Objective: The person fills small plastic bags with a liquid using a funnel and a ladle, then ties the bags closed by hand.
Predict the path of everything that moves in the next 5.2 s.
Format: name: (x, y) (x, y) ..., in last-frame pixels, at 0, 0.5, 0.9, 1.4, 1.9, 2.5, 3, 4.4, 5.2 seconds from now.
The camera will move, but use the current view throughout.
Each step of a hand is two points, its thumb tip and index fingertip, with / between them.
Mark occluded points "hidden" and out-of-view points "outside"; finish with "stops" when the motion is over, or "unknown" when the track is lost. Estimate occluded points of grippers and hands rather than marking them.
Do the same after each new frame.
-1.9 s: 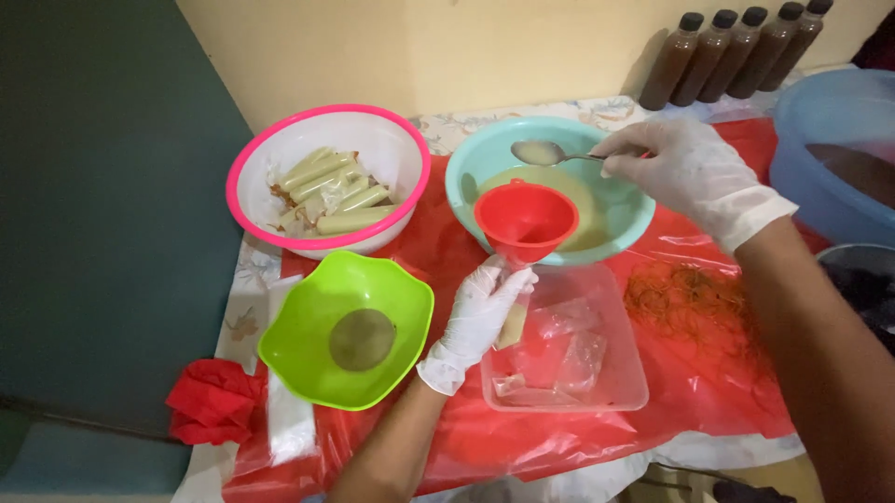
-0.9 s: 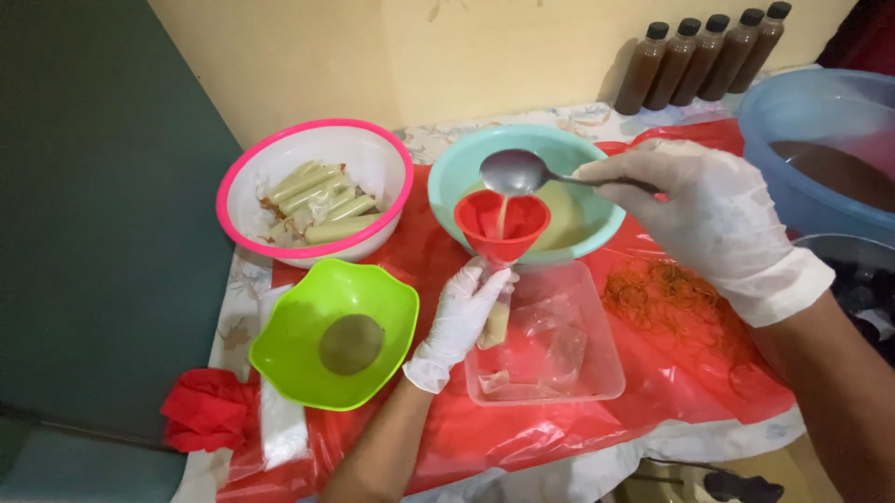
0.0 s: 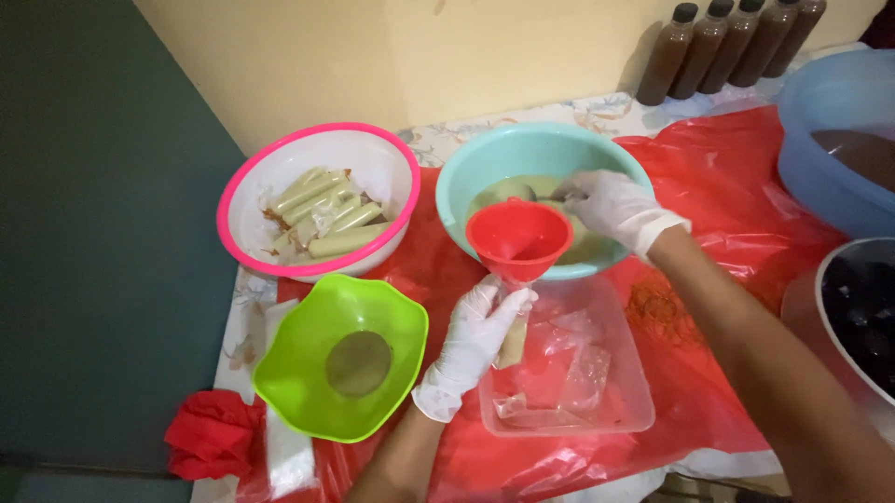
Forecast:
red plastic funnel: (519, 242) (514, 240) (514, 237) (517, 238) (482, 224) (521, 232) (525, 233) (512, 229) (504, 230)
metal spoon ladle: (548, 197) (562, 164) (568, 178) (558, 198) (552, 190) (544, 180) (566, 162) (536, 173) (565, 148)
narrow plastic bag of pale liquid: (512, 340) (511, 339) (508, 340) (510, 337) (506, 322) (505, 341) stops
left hand: (525, 292)/(522, 276) (521, 289)/(529, 276) (520, 288)/(529, 275) (523, 287)/(525, 271) (512, 283)/(517, 266) (520, 281)/(519, 259) (517, 281)/(526, 265) (514, 279)/(514, 258) (509, 280)/(519, 268)
right hand: (568, 200)/(557, 197) (605, 169)/(589, 173) (614, 186)/(599, 172) (575, 203)/(566, 197) (546, 226)/(553, 225) (573, 186)/(561, 179) (613, 170)/(597, 164) (568, 181)/(554, 175) (620, 166)/(596, 150)

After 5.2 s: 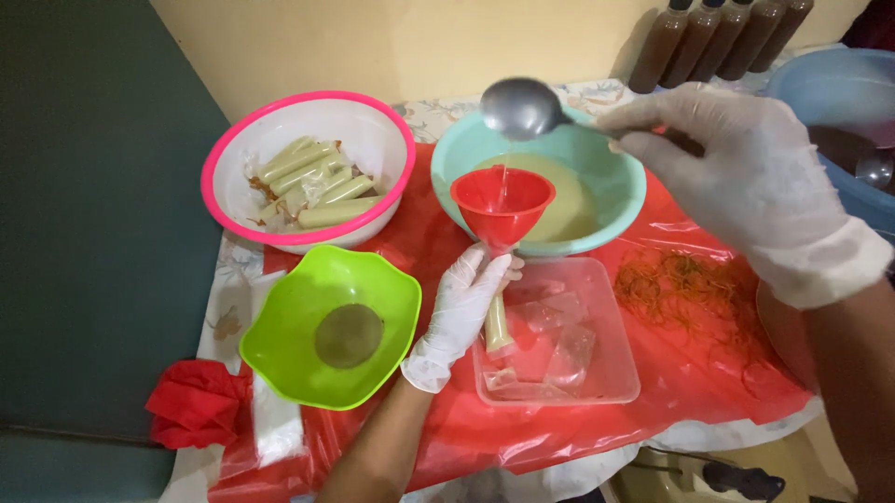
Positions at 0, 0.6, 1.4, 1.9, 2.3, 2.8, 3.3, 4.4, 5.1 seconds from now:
red plastic funnel: (502, 208) (480, 204) (480, 200) (489, 204) (490, 202) (484, 207) (495, 206) (344, 289) (328, 337)
metal spoon ladle: (573, 122) (554, 194) (554, 134) (559, 151) (559, 132) (481, 165) (361, 337) (397, 341) (397, 341)
left hand: (506, 258)/(514, 247) (504, 259)/(513, 238) (496, 253)/(510, 236) (500, 256)/(511, 244) (499, 256)/(509, 245) (502, 254)/(510, 253) (504, 261)/(511, 255) (501, 255)/(516, 244) (520, 277)/(544, 259)
right hand: (627, 141)/(604, 125) (558, 198)/(554, 195) (599, 143)/(580, 147) (610, 158)/(588, 147) (616, 153)/(592, 138) (540, 197)/(507, 176) (466, 289)/(494, 280) (470, 255)/(491, 235) (507, 320)/(512, 285)

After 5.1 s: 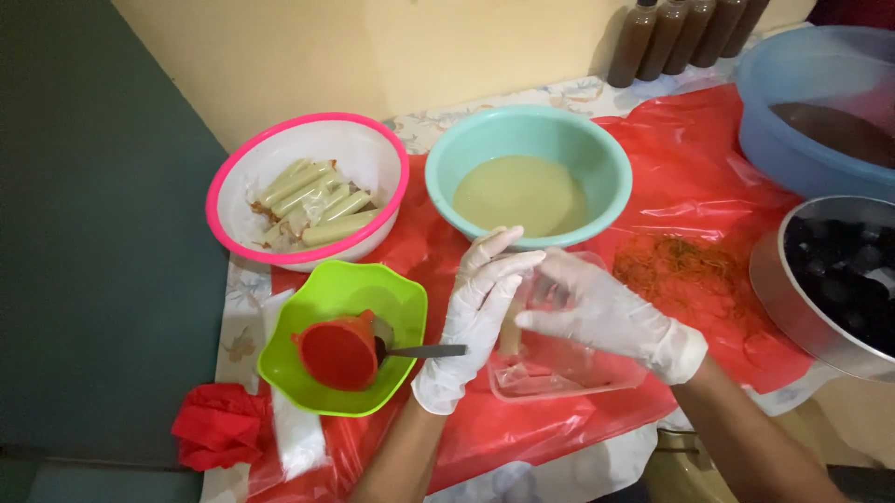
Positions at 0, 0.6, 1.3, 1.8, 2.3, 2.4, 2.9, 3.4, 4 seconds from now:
narrow plastic bag of pale liquid: (513, 321) (525, 308) (521, 285) (521, 279) (516, 286) (515, 287) (527, 286) (541, 299) (522, 252)
left hand: (516, 275)/(537, 256) (545, 297)/(546, 253) (522, 281)/(538, 268) (519, 270)/(542, 270) (516, 269)/(541, 277) (515, 270)/(540, 276) (508, 286)/(526, 287) (546, 276)/(558, 299) (485, 208)/(510, 217)
right hand: (508, 317)/(510, 283) (520, 281)/(515, 273) (518, 237)/(500, 243) (517, 234)/(501, 223) (550, 203)/(531, 183) (545, 213)/(523, 186) (520, 246)/(503, 265) (571, 247)/(546, 233) (593, 291)/(568, 270)

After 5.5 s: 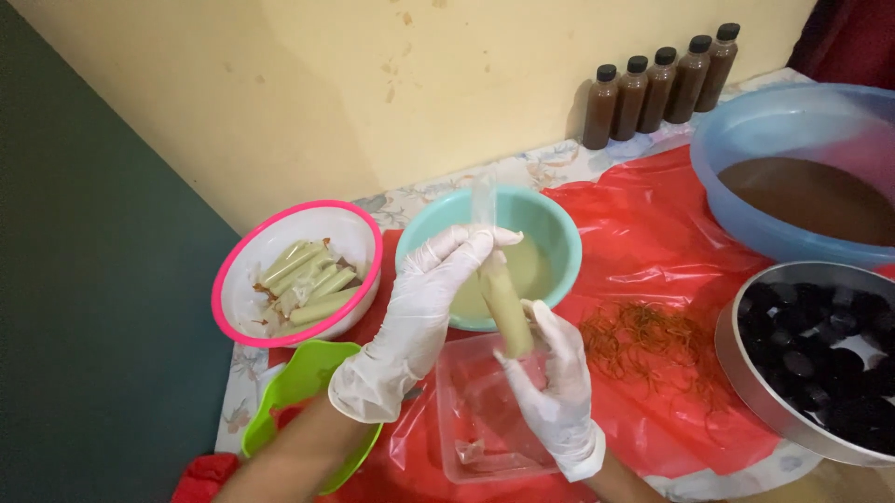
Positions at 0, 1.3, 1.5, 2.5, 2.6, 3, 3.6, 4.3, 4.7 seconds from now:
narrow plastic bag of pale liquid: (503, 300) (510, 317) (502, 321) (505, 321) (498, 313) (492, 335) (499, 392) (454, 371) (459, 369)
left hand: (483, 237)/(513, 246) (476, 263)/(497, 263) (477, 266)/(494, 263) (487, 267)/(503, 265) (484, 267)/(503, 274) (487, 276)/(506, 267) (520, 343)/(527, 340) (471, 342)/(479, 343) (456, 340)/(472, 345)
right hand: (503, 356)/(539, 308) (545, 341)/(531, 341) (538, 338)/(514, 345) (538, 341)/(498, 330) (531, 344)/(513, 318) (522, 352)/(484, 348) (515, 321)/(508, 318) (626, 358)/(627, 346) (650, 315)/(650, 317)

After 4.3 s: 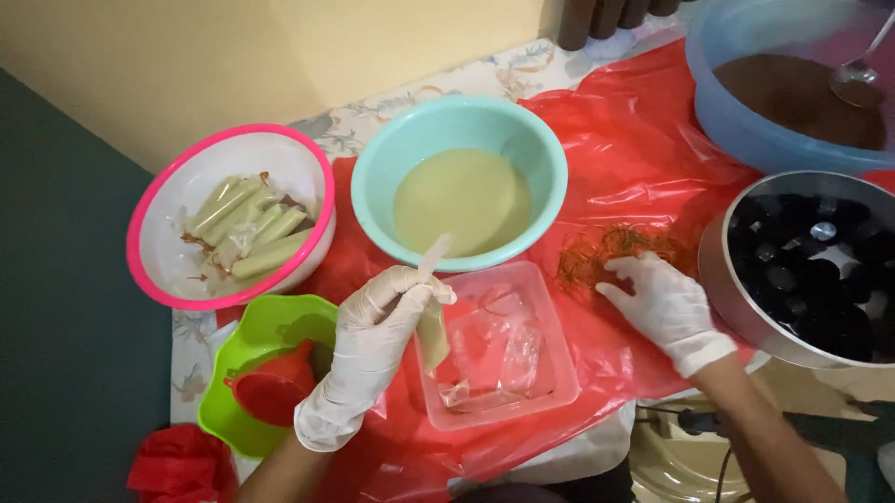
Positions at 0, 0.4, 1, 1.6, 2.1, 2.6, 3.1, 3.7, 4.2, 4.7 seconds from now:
narrow plastic bag of pale liquid: (432, 326) (439, 325) (448, 330) (461, 337) (475, 338) (488, 343) (474, 306) (484, 304) (476, 324) (487, 344)
orange rubber band: hidden (632, 237) (632, 220) (653, 199) (582, 247) (495, 305) (493, 297) (514, 282) (507, 288) hidden
left hand: (449, 290)/(459, 291) (433, 291)/(453, 297) (447, 298)/(463, 300) (466, 308)/(486, 315) (485, 313)/(500, 318) (490, 313)/(505, 316) (472, 284)/(474, 281) (484, 265)/(488, 265) (481, 278)/(494, 281) (483, 307)/(482, 306)
right hand: (605, 284)/(605, 271) (637, 240)/(637, 242) (641, 233)/(635, 214) (648, 211)/(641, 215) (588, 252)/(580, 255) (503, 301)/(493, 299) (511, 313)/(506, 317) (536, 303)/(528, 305) (529, 294)/(525, 306) (497, 307)/(488, 302)

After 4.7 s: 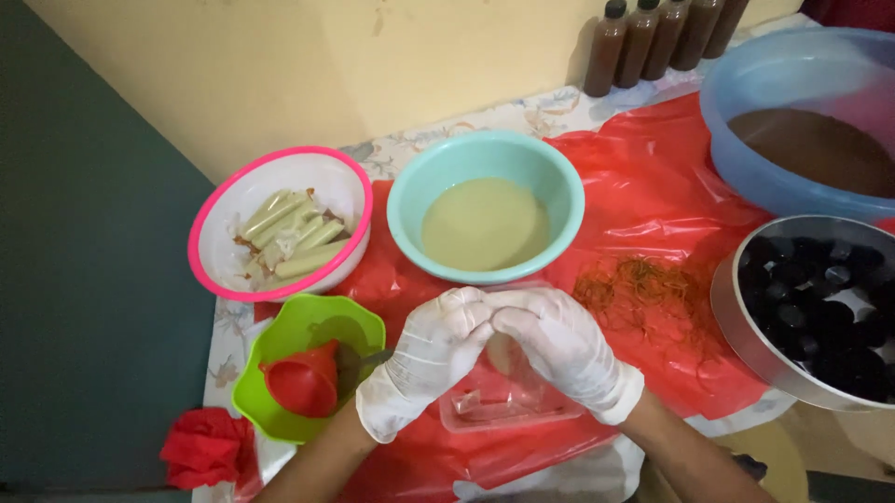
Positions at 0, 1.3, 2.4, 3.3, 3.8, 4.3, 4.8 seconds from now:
narrow plastic bag of pale liquid: (499, 351) (496, 353) (487, 353) (485, 357) (491, 356) (489, 360) (481, 348)
orange rubber band: hidden hidden (496, 325) (491, 327) (488, 327) (471, 327) (485, 324)
left hand: (498, 318)/(497, 317) (498, 347)/(499, 350) (486, 327)/(486, 320) (484, 333)/(490, 329) (489, 338)/(490, 331) (484, 328)/(484, 318) (481, 326)/(482, 322)
right hand: (510, 314)/(502, 310) (495, 314)/(493, 316) (506, 323)/(513, 316) (487, 332)/(474, 317) (492, 325)/(481, 332) (492, 340)/(483, 338) (483, 328)/(469, 309)

